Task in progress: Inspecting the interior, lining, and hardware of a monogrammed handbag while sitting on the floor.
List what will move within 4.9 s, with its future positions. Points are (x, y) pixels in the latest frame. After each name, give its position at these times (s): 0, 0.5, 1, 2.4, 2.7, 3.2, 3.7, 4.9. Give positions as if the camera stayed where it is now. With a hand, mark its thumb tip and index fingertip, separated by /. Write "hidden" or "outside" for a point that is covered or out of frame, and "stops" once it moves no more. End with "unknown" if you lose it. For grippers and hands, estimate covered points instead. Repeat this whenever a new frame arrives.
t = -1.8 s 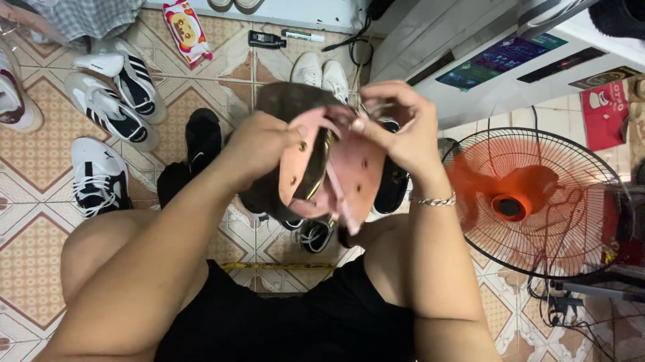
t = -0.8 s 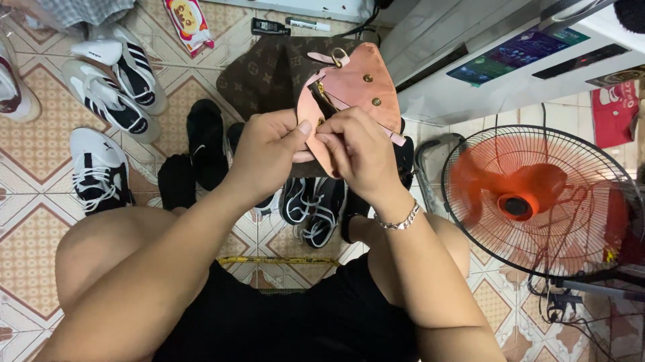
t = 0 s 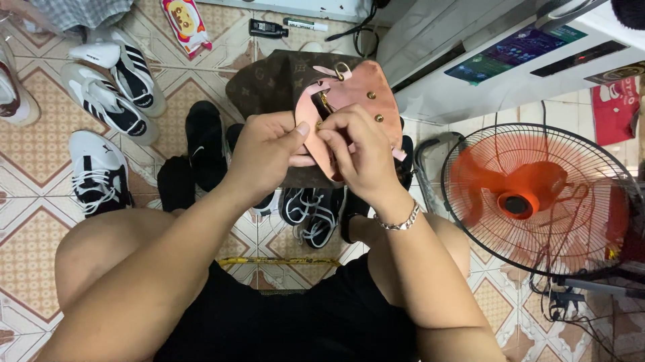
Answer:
right hand: (329, 130)/(332, 126) (328, 127)/(331, 125) (320, 135)/(324, 129) (328, 125)/(331, 124) (329, 133)/(331, 130) (387, 102)/(381, 108) (323, 132)/(325, 120) (308, 142)/(312, 139)

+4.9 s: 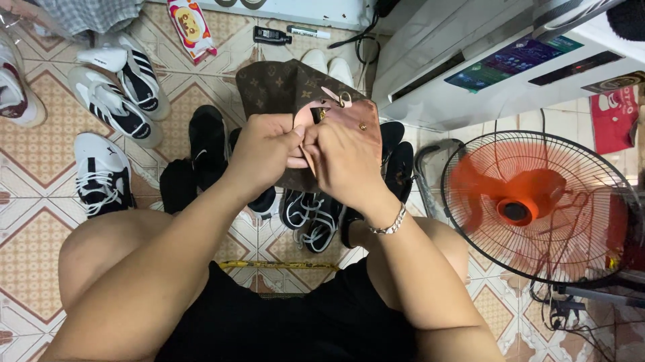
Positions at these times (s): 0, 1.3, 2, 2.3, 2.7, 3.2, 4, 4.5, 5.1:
brown monogram handbag with pink lining: (305, 111) (315, 115) (324, 122) (334, 137) (336, 153) (320, 175) (319, 159) (354, 118) (360, 127)
left hand: (303, 127)/(314, 140) (294, 119)/(310, 126) (264, 102)/(281, 108) (276, 119)/(281, 137) (276, 151)/(269, 172) (287, 150)/(289, 99) (296, 134)/(301, 132) (284, 118)/(290, 111) (315, 162)/(323, 147)
right hand: (310, 146)/(315, 143) (394, 102)/(394, 98) (397, 98)/(385, 110) (418, 102)/(397, 100) (410, 114)/(384, 98) (370, 126)/(367, 139) (346, 174)/(353, 166) (353, 189)/(353, 194) (372, 211)/(377, 197)

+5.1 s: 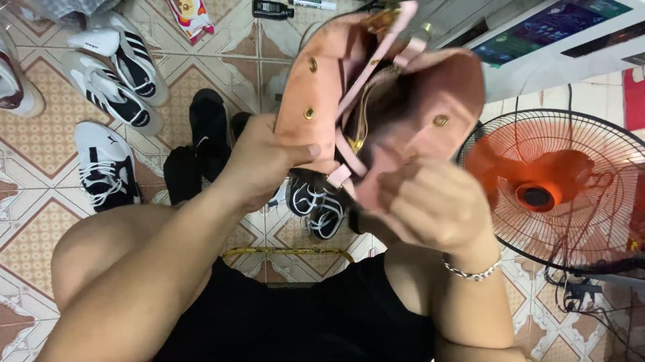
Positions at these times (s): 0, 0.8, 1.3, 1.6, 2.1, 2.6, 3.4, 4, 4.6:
brown monogram handbag with pink lining: (368, 111) (377, 84) (379, 89) (367, 85) (368, 89) (363, 89) (361, 93) stops
left hand: (317, 150)/(327, 133) (325, 141)/(328, 118) (328, 141)/(334, 116) (323, 135)/(330, 107) (324, 133)/(332, 104) (324, 136)/(332, 104) (322, 136)/(333, 107) (322, 137)/(335, 102) (325, 143)/(339, 114)
right hand: (379, 206)/(385, 190) (356, 135)/(358, 126) (351, 136)/(356, 130) (366, 128)/(368, 125) (350, 136)/(355, 125) (348, 137)/(352, 128) (361, 139)/(366, 132) (352, 139)/(353, 132) (351, 145)/(357, 138)

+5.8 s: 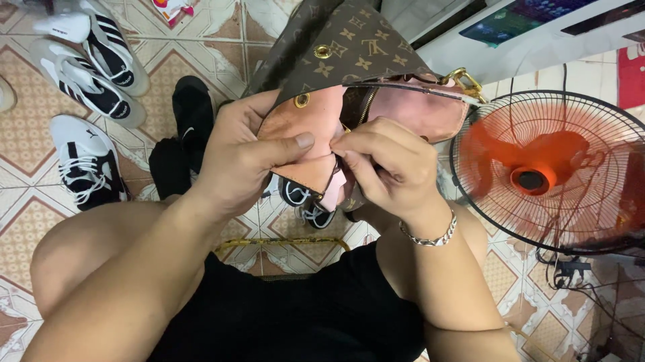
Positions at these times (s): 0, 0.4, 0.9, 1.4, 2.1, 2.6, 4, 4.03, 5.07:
brown monogram handbag with pink lining: (351, 90) (350, 90) (346, 91) (344, 107) (331, 196) (336, 177) (321, 143) (322, 143) (320, 148)
left hand: (306, 140)/(321, 100) (306, 141)/(321, 103) (306, 140)/(320, 105) (303, 130)/(317, 110) (312, 173)/(309, 179) (331, 174)/(369, 148) (305, 163)/(335, 96) (306, 163)/(335, 98) (305, 171)/(340, 100)
right hand: (345, 144)/(341, 140) (346, 145)/(344, 141) (334, 141)/(339, 135) (375, 116)/(376, 119) (345, 138)/(347, 139) (357, 127)/(372, 93) (341, 126)/(347, 123) (339, 127)/(345, 123) (326, 134)/(329, 130)

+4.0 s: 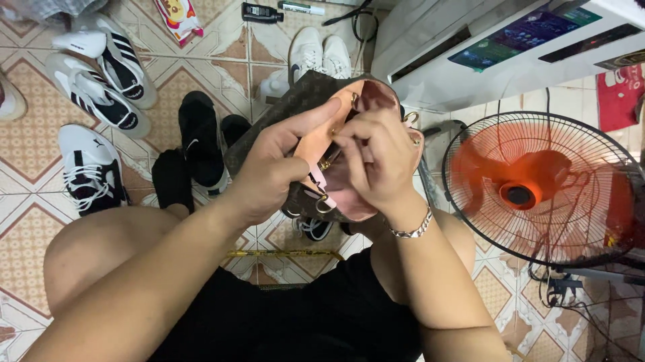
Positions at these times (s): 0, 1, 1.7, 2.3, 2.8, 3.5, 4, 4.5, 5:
brown monogram handbag with pink lining: (324, 146) (322, 151) (323, 153) (321, 154) (323, 156) (321, 156) (324, 159) (332, 156) (323, 155)
left hand: (310, 164)/(337, 106) (309, 171)/(341, 108) (309, 173)/(342, 109) (313, 177)/(345, 110) (312, 176)/(342, 113) (308, 177)/(348, 111) (309, 177)/(344, 112) (304, 169)/(342, 103) (303, 170)/(338, 104)
right hand: (340, 132)/(346, 127) (328, 139)/(331, 134) (328, 141)/(332, 136) (327, 142)/(332, 138) (332, 138)/(336, 136) (329, 138)/(333, 137) (365, 123)/(367, 119) (403, 98)/(425, 84) (320, 147)/(324, 140)

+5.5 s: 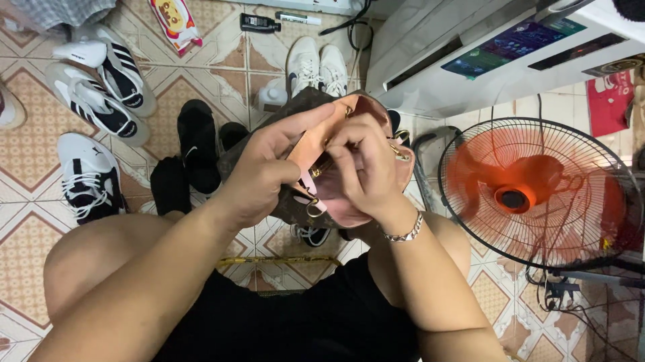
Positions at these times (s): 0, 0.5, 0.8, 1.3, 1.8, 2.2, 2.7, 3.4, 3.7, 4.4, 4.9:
brown monogram handbag with pink lining: (319, 159) (317, 159) (315, 157) (315, 158) (315, 163) (316, 168) (315, 171) (316, 167) (313, 171) stops
left hand: (299, 172)/(338, 109) (298, 174)/(338, 108) (300, 173)/(338, 107) (298, 176)/(336, 111) (301, 181)/(341, 114) (305, 184)/(345, 119) (306, 184)/(345, 122) (304, 183)/(340, 119) (304, 183)/(345, 123) (303, 182)/(336, 121) (302, 183)/(337, 121)
right hand: (335, 143)/(339, 141) (332, 145)/(336, 143) (318, 150)/(323, 144) (321, 150)/(324, 147) (318, 151)/(325, 147) (333, 140)/(336, 142) (334, 141)/(337, 145) (320, 153)/(322, 149) (321, 152)/(323, 148) (319, 157)/(322, 156) (321, 155)/(323, 155)

